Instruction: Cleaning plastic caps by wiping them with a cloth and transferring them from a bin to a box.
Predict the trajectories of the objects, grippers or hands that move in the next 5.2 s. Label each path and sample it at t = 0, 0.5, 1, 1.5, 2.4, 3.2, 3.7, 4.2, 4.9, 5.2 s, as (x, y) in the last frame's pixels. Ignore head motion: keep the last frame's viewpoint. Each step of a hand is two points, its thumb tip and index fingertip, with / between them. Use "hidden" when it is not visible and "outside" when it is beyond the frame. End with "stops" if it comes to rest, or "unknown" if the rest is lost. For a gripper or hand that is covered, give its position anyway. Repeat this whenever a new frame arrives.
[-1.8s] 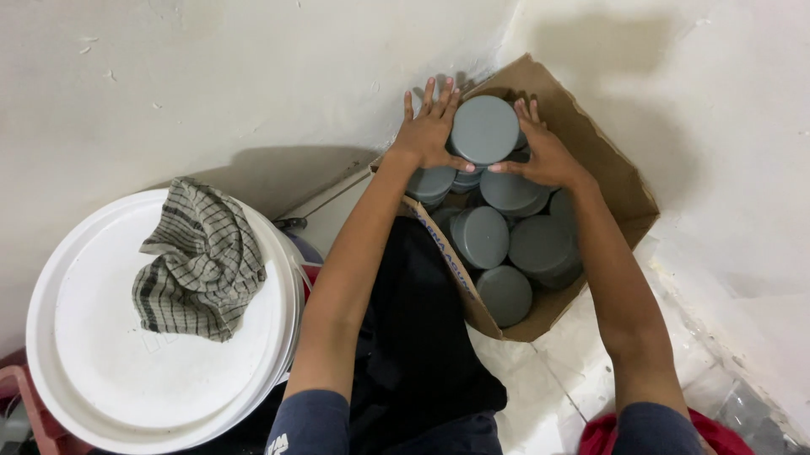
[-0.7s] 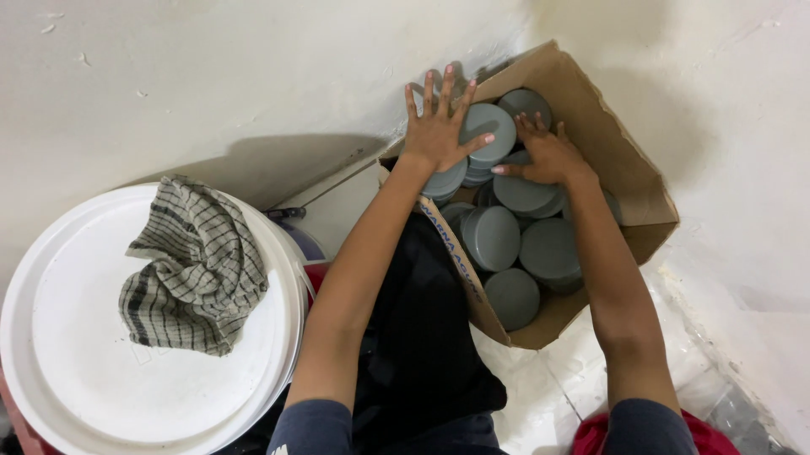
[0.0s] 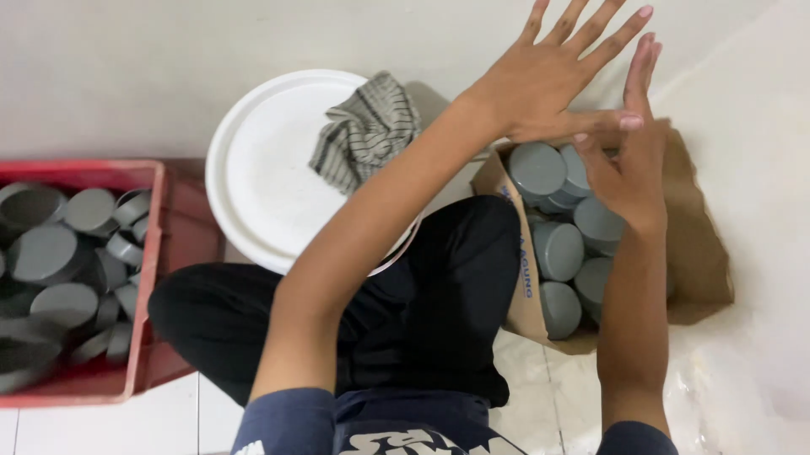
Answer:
gray plastic cap: (46, 253) (46, 253) (46, 253) (46, 253) (30, 248) (131, 155) (293, 171) (291, 165) (283, 185) (293, 170)
gray checked cloth: (367, 130) (367, 130) (367, 130) (367, 130) (367, 130) (367, 130) (392, 121) (325, 166) (323, 150) (328, 160)
left hand: (634, 131)/(646, 15) (153, 256)/(57, 147) (32, 290)/outside (64, 270)/outside (55, 272)/outside (154, 222)/(56, 114) (282, 235)/(268, 135) (280, 235)/(271, 123) (283, 238)/(263, 121) (282, 238)/(264, 120)
right hand: (583, 135)/(651, 53) (124, 246)/(71, 155) (44, 263)/outside (86, 247)/(32, 212) (65, 273)/(10, 218) (173, 212)/(127, 101) (373, 122)/(364, 106) (269, 222)/(243, 191) (279, 184)/(268, 130) (262, 249)/(233, 195)

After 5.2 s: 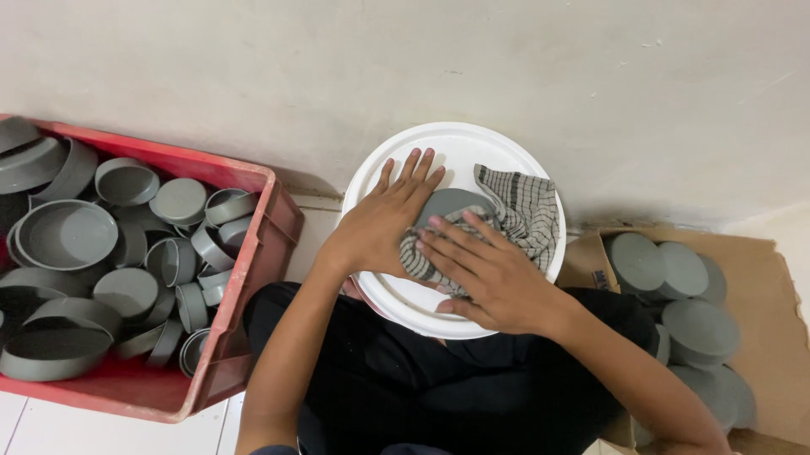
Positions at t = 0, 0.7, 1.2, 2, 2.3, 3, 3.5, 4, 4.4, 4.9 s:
right hand: (431, 309)/(414, 246) (447, 296)/(436, 223) (451, 287)/(444, 213) (420, 324)/(414, 244) (440, 278)/(444, 199) (432, 338)/(410, 259) (435, 333)/(415, 253) (429, 324)/(417, 245) (427, 289)/(435, 208) (448, 269)/(458, 197)

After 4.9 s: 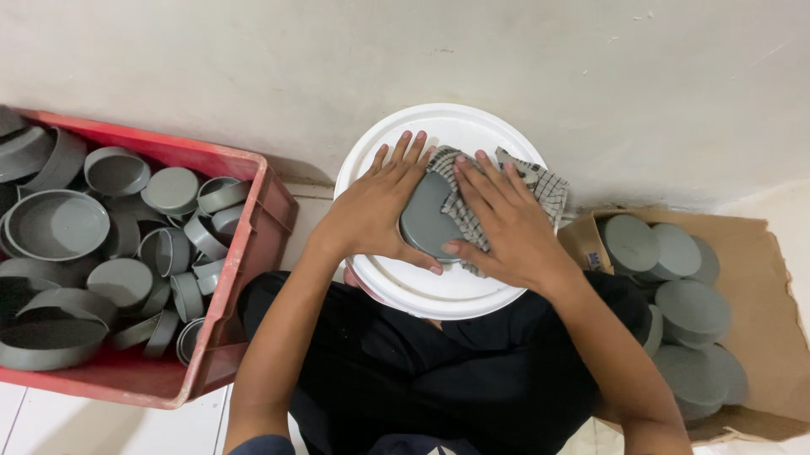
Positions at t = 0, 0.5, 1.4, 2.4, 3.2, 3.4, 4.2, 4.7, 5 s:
gray plastic cap: (438, 216) (442, 215) (444, 213) (444, 213) (452, 207) (449, 211) (444, 214) (442, 214) (448, 208)
gray checked cloth: (491, 200) (504, 210) (494, 230) (496, 239) (488, 235) (493, 243) (499, 239) (487, 232) (475, 241)
right hand: (440, 247)/(449, 175) (450, 248)/(459, 180) (467, 293)/(452, 225) (464, 276)/(453, 219) (426, 280)/(414, 227) (459, 285)/(444, 240) (441, 251)/(451, 187) (456, 250)/(460, 189) (445, 294)/(431, 247)

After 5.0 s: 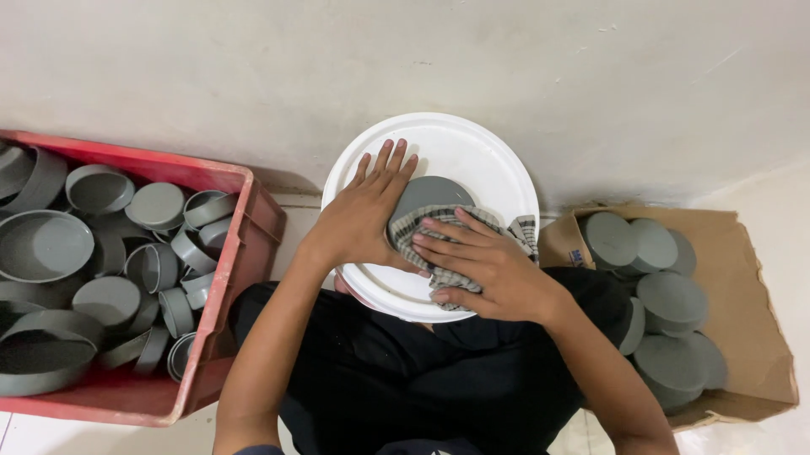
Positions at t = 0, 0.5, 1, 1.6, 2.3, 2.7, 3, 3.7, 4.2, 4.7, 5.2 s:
gray plastic cap: (432, 215) (435, 215) (428, 217) (428, 220) (420, 217) (406, 195) (416, 199) (420, 183) (423, 205) (427, 207) (416, 200)
gray checked cloth: (456, 248) (454, 246) (472, 247) (479, 252) (486, 266) stops
left hand: (423, 279)/(417, 159) (418, 275)/(417, 159) (422, 280)/(418, 160) (426, 283)/(421, 161) (413, 276)/(426, 155) (391, 252)/(378, 139) (396, 251)/(399, 151) (400, 238)/(402, 121) (391, 277)/(417, 190) (415, 213)/(377, 201) (396, 246)/(386, 170)
right hand: (432, 299)/(416, 253) (407, 286)/(397, 232) (410, 271)/(410, 204) (419, 257)/(411, 211) (411, 269)/(418, 173) (443, 273)/(457, 161) (438, 251)/(431, 142) (440, 238)/(449, 129) (480, 223)/(453, 186) (471, 200)/(468, 202) (436, 245)/(441, 177)

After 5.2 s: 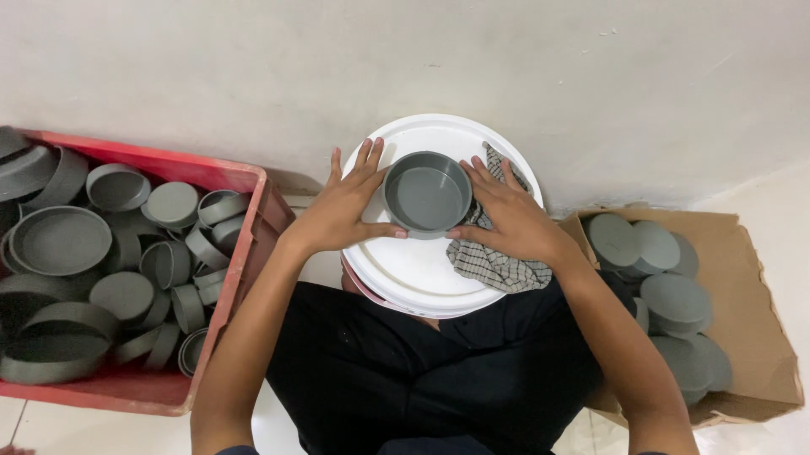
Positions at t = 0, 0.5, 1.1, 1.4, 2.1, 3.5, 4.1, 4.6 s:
gray checked cloth: (499, 245) (499, 217) (453, 169) (463, 184) (457, 182) (457, 189) (467, 196) (469, 185)
left hand: (407, 237)/(398, 165) (433, 256)/(416, 137) (433, 253)/(427, 150) (435, 250)/(420, 148) (438, 254)/(424, 152) stops
right hand: (445, 236)/(450, 172) (501, 244)/(500, 226) (410, 274)/(417, 225) (426, 276)/(443, 209) (447, 283)/(445, 234) (433, 305)/(430, 235) (414, 299)/(425, 233) (452, 256)/(456, 198)

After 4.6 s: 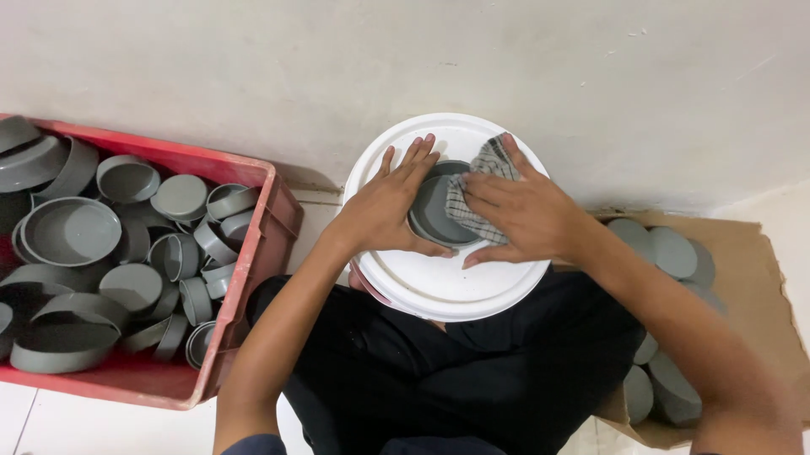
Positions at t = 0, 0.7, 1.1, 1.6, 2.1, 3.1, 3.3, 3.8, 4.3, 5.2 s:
gray plastic cap: (447, 203) (444, 204) (451, 205) (447, 205) (439, 202) (440, 189) (439, 191) (439, 201) stops
gray checked cloth: (483, 192) (483, 194) (497, 212) (519, 172) (513, 158) (513, 158) (513, 158) (513, 158) (513, 158) (482, 199)
left hand: (450, 260)/(441, 156) (440, 259)/(441, 158) (450, 263)/(442, 159) (438, 263)/(428, 161) (431, 266)/(415, 145) (409, 169)/(422, 156) (417, 171)/(406, 134) (416, 234)/(411, 180) (430, 276)/(425, 150) (438, 258)/(432, 154)
right hand: (463, 263)/(469, 203) (419, 256)/(438, 205) (490, 233)/(488, 207) (510, 158)/(548, 145) (470, 258)/(473, 153) (479, 182)/(470, 155) (479, 182)/(478, 151) (467, 231)/(469, 165) (493, 155)/(549, 96) (483, 228)/(465, 205)

